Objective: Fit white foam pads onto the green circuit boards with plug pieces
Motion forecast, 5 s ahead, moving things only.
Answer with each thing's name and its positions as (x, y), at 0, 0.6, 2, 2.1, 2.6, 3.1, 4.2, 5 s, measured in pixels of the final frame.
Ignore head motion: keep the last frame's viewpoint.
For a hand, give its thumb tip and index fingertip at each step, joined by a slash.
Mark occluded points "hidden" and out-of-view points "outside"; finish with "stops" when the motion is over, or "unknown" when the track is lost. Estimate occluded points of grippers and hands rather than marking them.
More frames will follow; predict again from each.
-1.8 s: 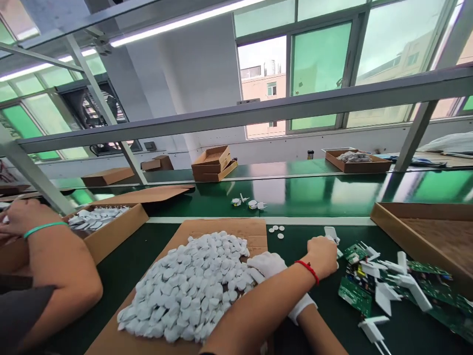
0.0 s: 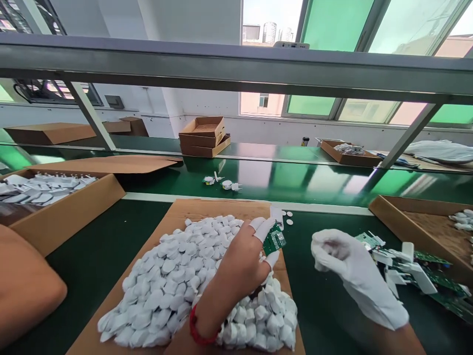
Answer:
green circuit board with white plug: (273, 241) (287, 257) (292, 257) (291, 257) (294, 255) (298, 256) (282, 253) (242, 223)
white foam pad: (319, 240) hidden (291, 258) (288, 257) (288, 261) (295, 260) hidden (245, 217)
left hand: (267, 251)/(275, 231) (286, 266)/(299, 232) (286, 266)/(299, 235) (288, 269)/(299, 232) (269, 268)/(294, 249) (294, 274)/(301, 254) (293, 278)/(290, 238) (235, 212)/(249, 210)
right hand: (307, 257)/(310, 253) (299, 249)/(292, 237) (294, 246)/(284, 231) (289, 250)/(282, 231) (277, 258)/(277, 236) (295, 243)/(283, 234) (289, 259)/(291, 244) (268, 350)/(251, 324)

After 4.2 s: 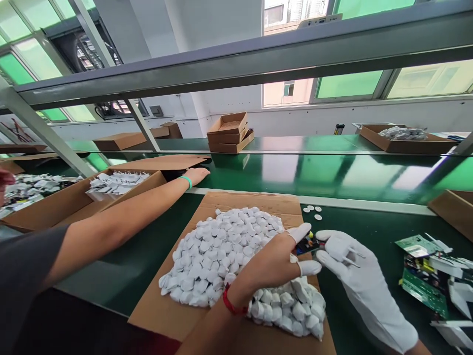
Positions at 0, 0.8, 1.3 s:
green circuit board with white plug: (307, 244) (267, 212) (270, 212)
left hand: (319, 269)/(317, 231) (260, 203)/(273, 201) (264, 208)/(273, 198)
right hand: (315, 250)/(318, 236) (293, 330)/(276, 304) (288, 301)/(283, 292)

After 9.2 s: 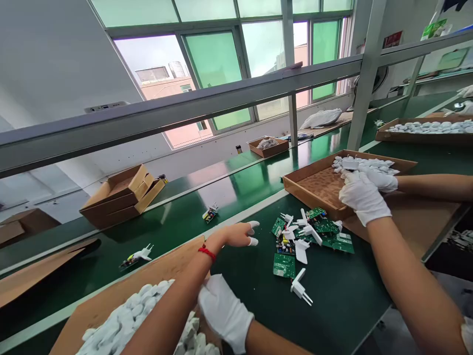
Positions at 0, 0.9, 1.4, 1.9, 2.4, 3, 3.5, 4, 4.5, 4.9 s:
green circuit board with white plug: (279, 227) (287, 236) (214, 251) (100, 276) (90, 307) (137, 301) (163, 311) (182, 300) (190, 313) (191, 300)
left hand: (255, 239)/(257, 227) (288, 237)/(288, 231) (273, 238)/(270, 223) (89, 278)/(107, 257) (86, 303)/(104, 282) (146, 316)/(123, 272) (166, 335)/(153, 275) (170, 329)/(179, 317) (172, 328)/(190, 307) (167, 336)/(184, 314)
right hand: (334, 184)/(327, 184) (170, 352)/(163, 343) outside/(171, 332) outside outside/(152, 342) (191, 287)/(186, 283) (184, 304)/(161, 306) (171, 320)/(178, 312) (179, 308)/(186, 302) (177, 316)/(180, 305)

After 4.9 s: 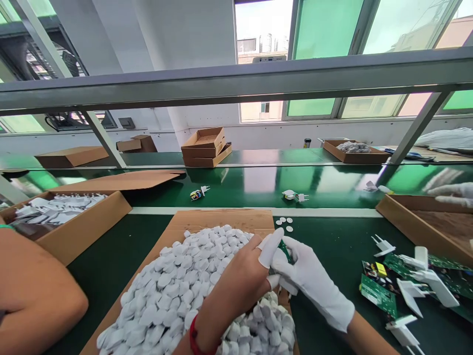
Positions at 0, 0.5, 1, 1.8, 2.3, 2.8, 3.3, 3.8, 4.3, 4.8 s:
green circuit board with white plug: (285, 255) (278, 254) (276, 252) (281, 258) (277, 261) (278, 264) (272, 244) (261, 242) (238, 232) (234, 230)
white foam pad: hidden (279, 254) (276, 253) (278, 260) (276, 260) (279, 260) (267, 246) hidden hidden hidden
left hand: (261, 270)/(278, 263) (268, 266)/(280, 232) (266, 264)/(281, 242) (264, 269)/(282, 263) (264, 276)/(276, 265) (258, 281)/(276, 272) (271, 260)/(266, 222) (256, 227)/(267, 239) (231, 224)/(241, 214) (240, 230)/(239, 215)
right hand: (269, 260)/(268, 252) (275, 264)/(270, 246) (276, 261)/(273, 252) (275, 249)/(278, 259) (272, 261)/(275, 262) (266, 263)/(267, 258) (288, 234)/(276, 230) (286, 251)/(281, 228) (254, 297)/(240, 297) (256, 325)/(244, 317)

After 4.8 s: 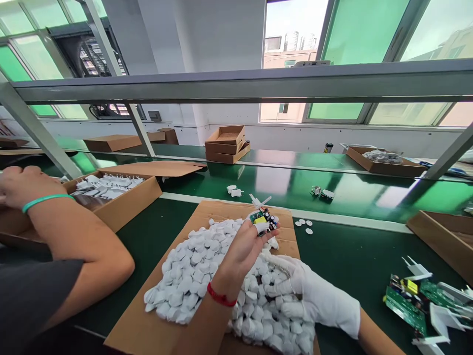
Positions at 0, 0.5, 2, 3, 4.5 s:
green circuit board with white plug: (264, 221) (256, 220) (270, 226) (289, 254) (341, 316)
white foam pad: hidden hidden (290, 260) (304, 254) hidden
left hand: (270, 221)/(268, 208) (262, 218)/(256, 208) (284, 236)/(267, 206) (287, 268)/(298, 221) outside/(345, 271)
right hand: (279, 308)/(267, 300) (281, 277)/(285, 281) (289, 266)/(287, 265) (303, 259)/(293, 238) (383, 341)/(322, 299)

